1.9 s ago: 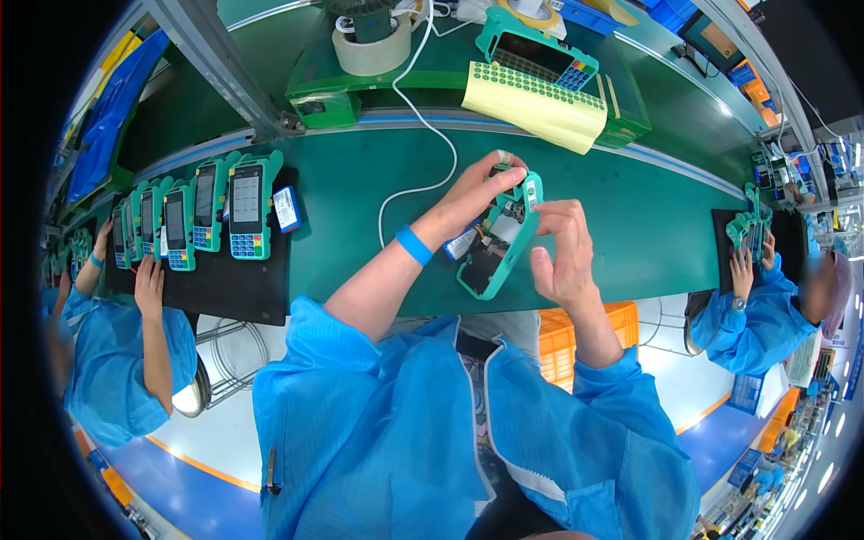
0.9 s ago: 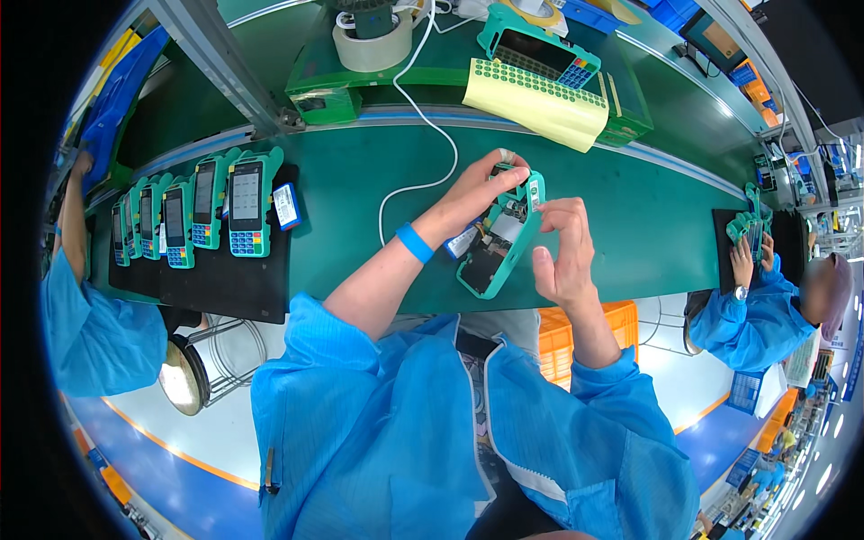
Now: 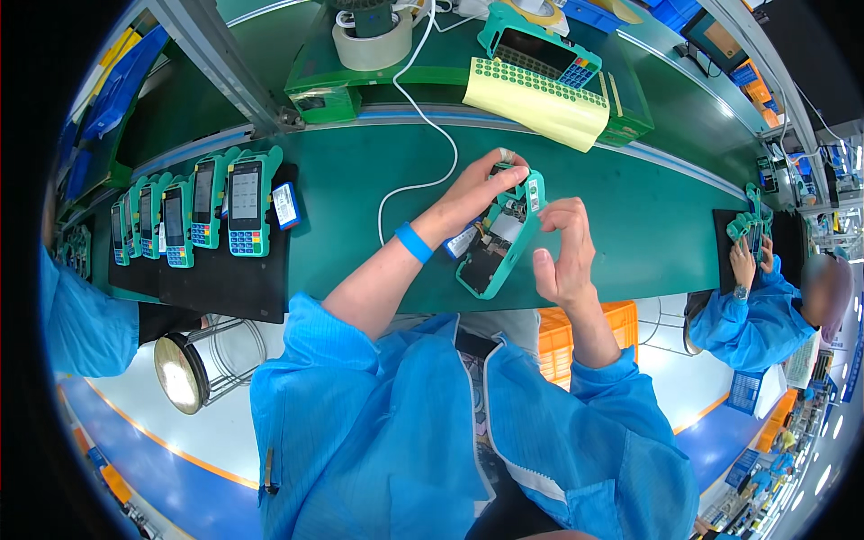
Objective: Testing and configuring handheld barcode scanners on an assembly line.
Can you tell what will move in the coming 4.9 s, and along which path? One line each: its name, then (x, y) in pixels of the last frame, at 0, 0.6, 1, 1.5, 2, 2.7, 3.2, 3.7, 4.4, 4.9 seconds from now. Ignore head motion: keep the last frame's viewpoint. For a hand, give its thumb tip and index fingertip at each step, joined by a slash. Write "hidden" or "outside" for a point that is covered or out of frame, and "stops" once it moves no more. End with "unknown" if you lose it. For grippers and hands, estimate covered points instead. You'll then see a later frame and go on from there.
right hand: (528, 248)/(545, 226) (528, 246)/(546, 224) (533, 246)/(551, 221) (534, 248)/(550, 223) (525, 247)/(547, 221) (520, 246)/(543, 218) (521, 248)/(544, 220) (521, 246)/(547, 219) (561, 214)/(570, 202) (553, 210)/(556, 202)

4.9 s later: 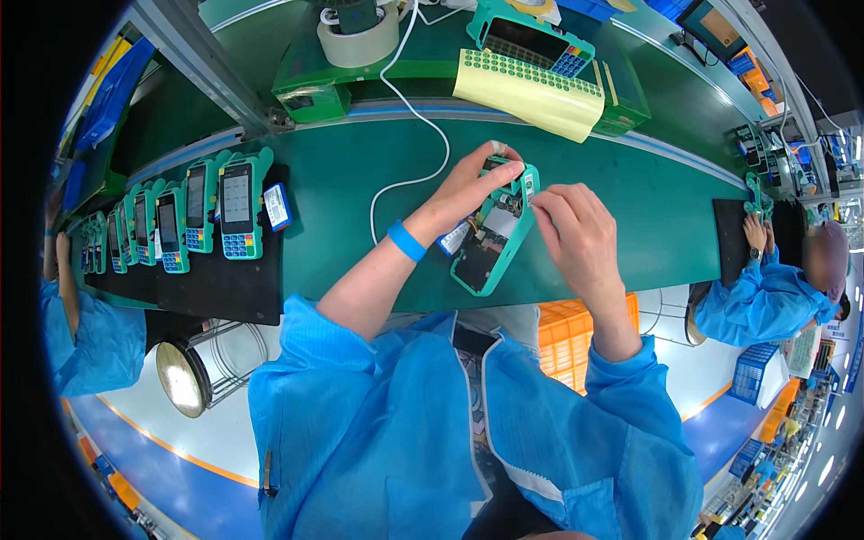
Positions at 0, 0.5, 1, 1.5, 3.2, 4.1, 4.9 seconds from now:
green handheld terminal with open back: (495, 229) (495, 230) (498, 229) (496, 229) (497, 228) (528, 210) (790, 216)
left hand: (519, 168)/(519, 165) (517, 170)/(514, 165) (522, 165)/(522, 164) (520, 164)/(520, 163) (516, 162)/(522, 163) (633, 123)/(631, 123) (771, 207)/(764, 198)
right hand: (539, 211)/(541, 202) (536, 211)/(537, 202) (545, 214)/(550, 206) (539, 205)/(542, 199) (503, 253)/(530, 243) (614, 252)/(623, 187) (812, 234)/(823, 241)

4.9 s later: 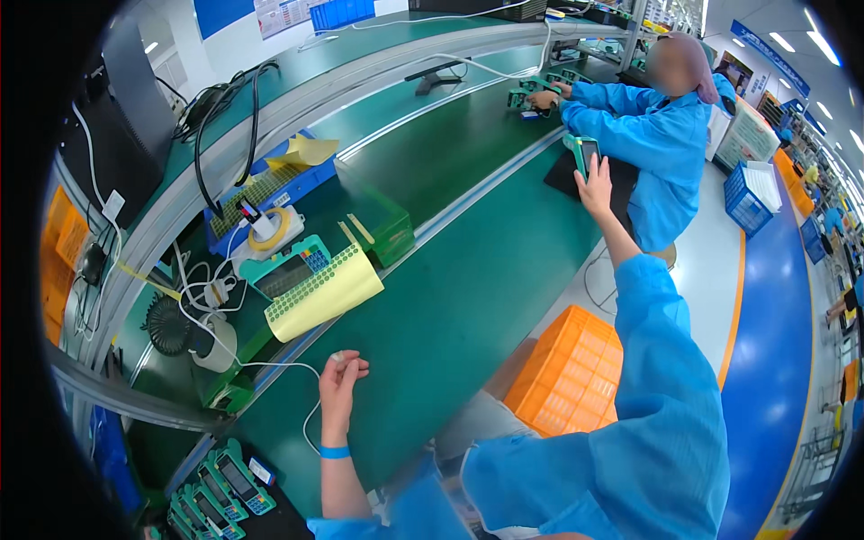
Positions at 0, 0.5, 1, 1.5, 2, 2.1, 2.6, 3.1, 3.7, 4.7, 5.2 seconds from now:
green handheld terminal with open back: (586, 157) (596, 183) (596, 183) (596, 183) (596, 183) (596, 183) (596, 183) (596, 183) (596, 183) (596, 183) hidden
green handheld terminal with keypad: (240, 481) (240, 481) (240, 481) (240, 481) (240, 481) (240, 481) (240, 481) (240, 481) (368, 432) (303, 490) (301, 497)
green handheld terminal with keypad: (221, 494) (221, 494) (221, 494) (221, 494) (221, 494) (221, 494) (221, 494) (221, 494) (317, 463) (281, 489) (264, 520)
green handheld terminal with keypad: (211, 513) (211, 513) (211, 513) (211, 513) (211, 513) (211, 513) (211, 513) (211, 513) (291, 503) (252, 526) (252, 526)
white charging cable: (297, 364) (297, 364) (297, 364) (297, 364) (297, 364) (297, 364) (302, 506) (290, 482) (307, 453) (241, 508) (236, 490)
black mat: (267, 517) (267, 517) (267, 517) (267, 517) (267, 517) (267, 517) outside outside (342, 508) outside outside
left hand: (355, 361)/(357, 353) (373, 323)/(379, 319) (359, 355)/(360, 348) (389, 530)/(386, 522) outside outside outside outside outside outside (260, 532)/(263, 525)
right hand: (573, 177)/(594, 157) (548, 193)/(545, 184) (529, 215)/(531, 210) (566, 289)/(567, 274) (378, 528)/(345, 519) outside/(338, 539) outside outside (367, 507)/(370, 507) (260, 479)/(251, 465) (288, 478)/(281, 461)

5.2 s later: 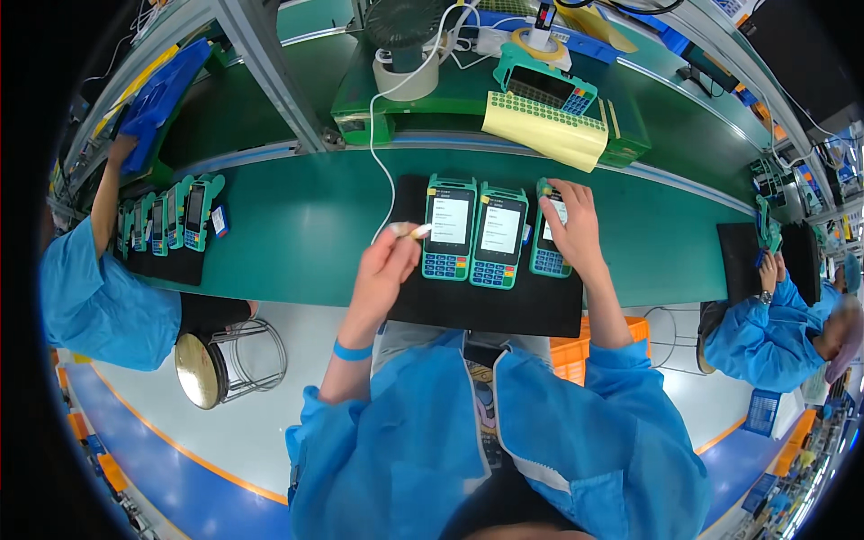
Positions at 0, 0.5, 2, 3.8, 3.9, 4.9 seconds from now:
green handheld terminal with dark screen: (545, 86) (545, 86) (563, 67) (560, 74) stops
yellow sheet of green dot stickers: (545, 131) (545, 131) (542, 114) (545, 101) stops
white charging cable: (385, 170) (386, 181) (380, 155) (403, 177) (402, 178) (413, 200)
left hand: (411, 241)/(422, 234) (513, 235)/(504, 237) (569, 144)/(580, 121) (523, 261)/(523, 253) (525, 261)/(523, 252) (561, 248)/(548, 246)
right hand: (547, 202)/(553, 180) (529, 277)/(568, 223) (578, 79)/(584, 62) (496, 108)/(495, 96) (495, 108)/(494, 97) (552, 184)/(550, 177)

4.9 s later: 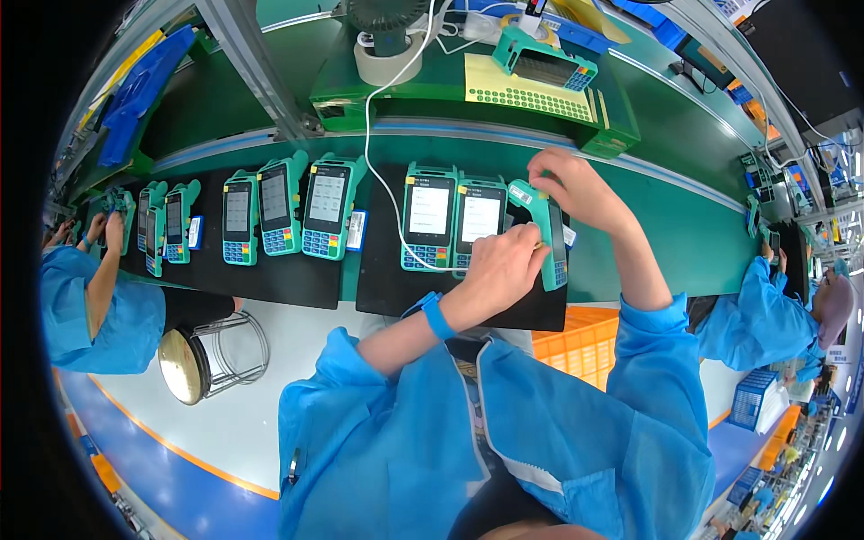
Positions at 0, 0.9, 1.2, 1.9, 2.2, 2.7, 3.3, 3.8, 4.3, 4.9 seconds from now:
green handheld terminal with keypad: (481, 223) (481, 223) (481, 223) (481, 223) (494, 237) (499, 240) (495, 243) (494, 250) (511, 239) (501, 251)
white charging cable: (391, 196) (395, 209) (395, 196) (364, 162) (410, 182) (413, 183) (413, 179) (415, 184) (405, 195) (410, 189)
left hand: (544, 249)/(531, 246) (554, 259)/(543, 252) (524, 260)/(511, 260) (331, 233)/(322, 223) (455, 251)/(453, 256) (474, 258)/(463, 265) (473, 258)/(460, 263) (486, 265)/(472, 270) (530, 261)/(513, 265) (490, 266)/(478, 267)
right hand: (537, 181)/(534, 174) (531, 193)/(533, 184) (551, 204)/(571, 166) (470, 285)/(508, 218) (469, 284)/(506, 228) (471, 291)/(508, 239) (525, 153)/(530, 142) (489, 122)/(493, 112) (513, 191)/(513, 184) (505, 240)/(523, 193)

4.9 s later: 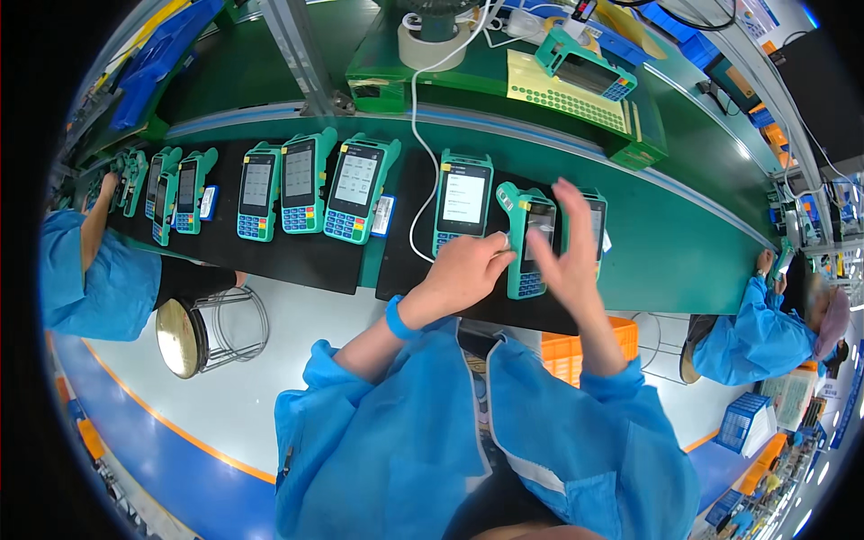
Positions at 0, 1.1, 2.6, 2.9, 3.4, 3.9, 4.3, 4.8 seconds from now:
green handheld terminal with keypad: (462, 204) (481, 237) (490, 244) (502, 238) (509, 236) (481, 251) (499, 247) (505, 254)
white charging cable: (436, 171) (400, 170) (424, 173) (440, 175) (444, 180) (464, 179) (420, 182) (366, 91)
black mat: (479, 270) (479, 270) (479, 270) (479, 270) (479, 270) (479, 270) (479, 270) (453, 303)
left hand: (513, 257)/(500, 257) (452, 243)/(445, 254) (474, 255)/(460, 258) (505, 255)/(491, 257) (516, 255)/(500, 257) (461, 263)/(447, 270) (291, 240)/(306, 237) (246, 164)/(242, 164)
right hand: (531, 233)/(555, 188) (455, 280)/(504, 217) (529, 107)/(533, 98) (520, 143)/(518, 134) (504, 190)/(504, 180) (471, 272)/(485, 211) (478, 285)/(481, 232) (394, 300)/(399, 277)

